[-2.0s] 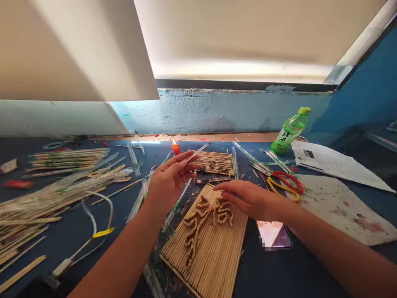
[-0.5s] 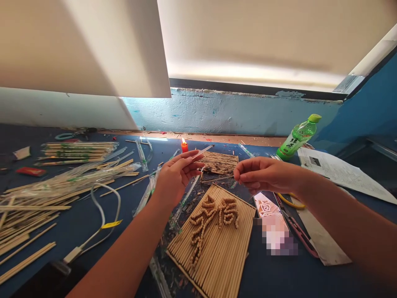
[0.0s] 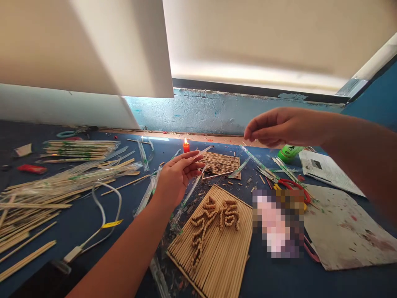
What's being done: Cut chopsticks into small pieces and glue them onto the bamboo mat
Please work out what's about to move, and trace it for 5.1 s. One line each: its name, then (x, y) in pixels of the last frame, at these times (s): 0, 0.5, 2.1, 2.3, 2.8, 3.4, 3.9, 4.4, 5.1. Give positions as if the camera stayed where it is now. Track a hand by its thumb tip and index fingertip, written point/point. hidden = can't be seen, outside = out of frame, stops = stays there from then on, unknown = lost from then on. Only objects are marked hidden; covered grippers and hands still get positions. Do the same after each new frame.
left hand: (196, 159)/(199, 153) (197, 160)/(200, 153) (197, 161)/(200, 155) (198, 161)/(202, 156) (200, 161)/(204, 158) (201, 161)/(205, 158) (204, 163)/(208, 160) stops
right hand: (251, 137)/(246, 142) (264, 105)/(255, 118) unknown

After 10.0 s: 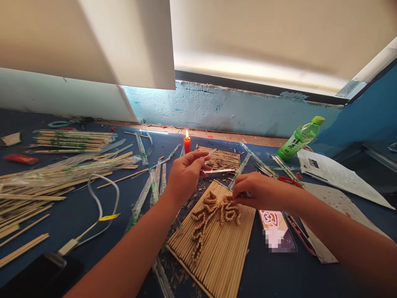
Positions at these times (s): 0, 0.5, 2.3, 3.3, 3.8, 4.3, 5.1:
right hand: (236, 201)/(235, 205) (244, 165)/(243, 169) unknown

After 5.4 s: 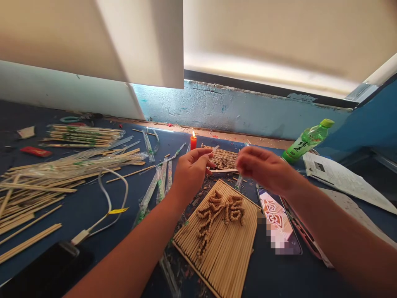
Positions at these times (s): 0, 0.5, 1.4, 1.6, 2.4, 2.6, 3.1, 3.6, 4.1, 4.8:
translucent glue stick: (211, 152) (211, 153) (215, 153) (216, 151) (220, 155) (222, 157) (219, 157) (219, 155) (220, 156) (224, 164)
left hand: (211, 156)/(215, 153) (212, 156)/(215, 154) (215, 155)/(217, 155) (216, 155)/(216, 153) (223, 164)/(223, 162) (222, 166)/(223, 165) (221, 164)/(221, 164) (221, 163)/(221, 162) (224, 164)/(222, 163) (224, 171)/(225, 174)
right hand: (239, 163)/(236, 168) (211, 219)/(212, 221) (278, 162)/(280, 160) (277, 163)/(276, 163) (270, 172)/(264, 169) (267, 176)/(262, 170) (272, 174)/(262, 161) (267, 181)/(258, 175) (272, 174)/(268, 160) (271, 174)/(266, 173)

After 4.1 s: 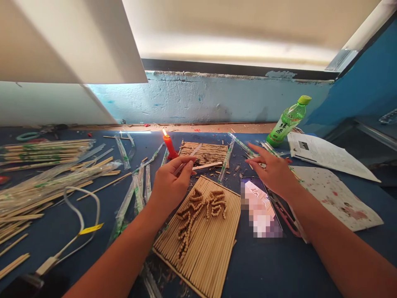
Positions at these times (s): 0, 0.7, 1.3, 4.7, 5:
translucent glue stick: (192, 154) (198, 160) (187, 164) (191, 165) (191, 165)
left hand: (196, 162)/(197, 160) (198, 169)/(202, 171) (192, 174)/(193, 171) unknown
right hand: (253, 163)/(248, 149) (252, 163)/(248, 162) (248, 169)/(243, 169) (287, 145)/(282, 143) (273, 149)/(259, 159)

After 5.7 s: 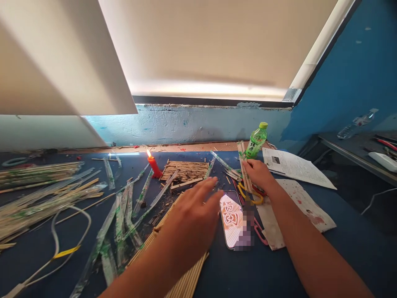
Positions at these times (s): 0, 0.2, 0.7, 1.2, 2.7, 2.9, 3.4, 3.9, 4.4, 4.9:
pair of bamboo chopsticks: hidden hidden (182, 205) (180, 203) (228, 166) (223, 175) (209, 192) (211, 205) (212, 208) (211, 210)
clear chopstick wrapper with green print: hidden hidden (184, 204) (180, 204) (148, 188) (148, 195) (116, 226) stops
left hand: (214, 206)/(224, 193) (189, 197)/(192, 190) (181, 197)/(184, 203) (177, 189)/(182, 199) (155, 191)/(156, 191) (151, 196)/(150, 196) (189, 213)/(196, 206) (197, 221)/(202, 223) (193, 209)/(194, 215) (197, 222)/(203, 217)
right hand: (239, 164)/(239, 161) (246, 158)/(246, 157) (196, 224)/(208, 235) (187, 234)/(197, 266) (244, 156)/(239, 159) (239, 161)/(233, 163) (221, 182)/(209, 187) (205, 216)/(201, 219) (205, 225)/(204, 226) (203, 226)/(202, 224)

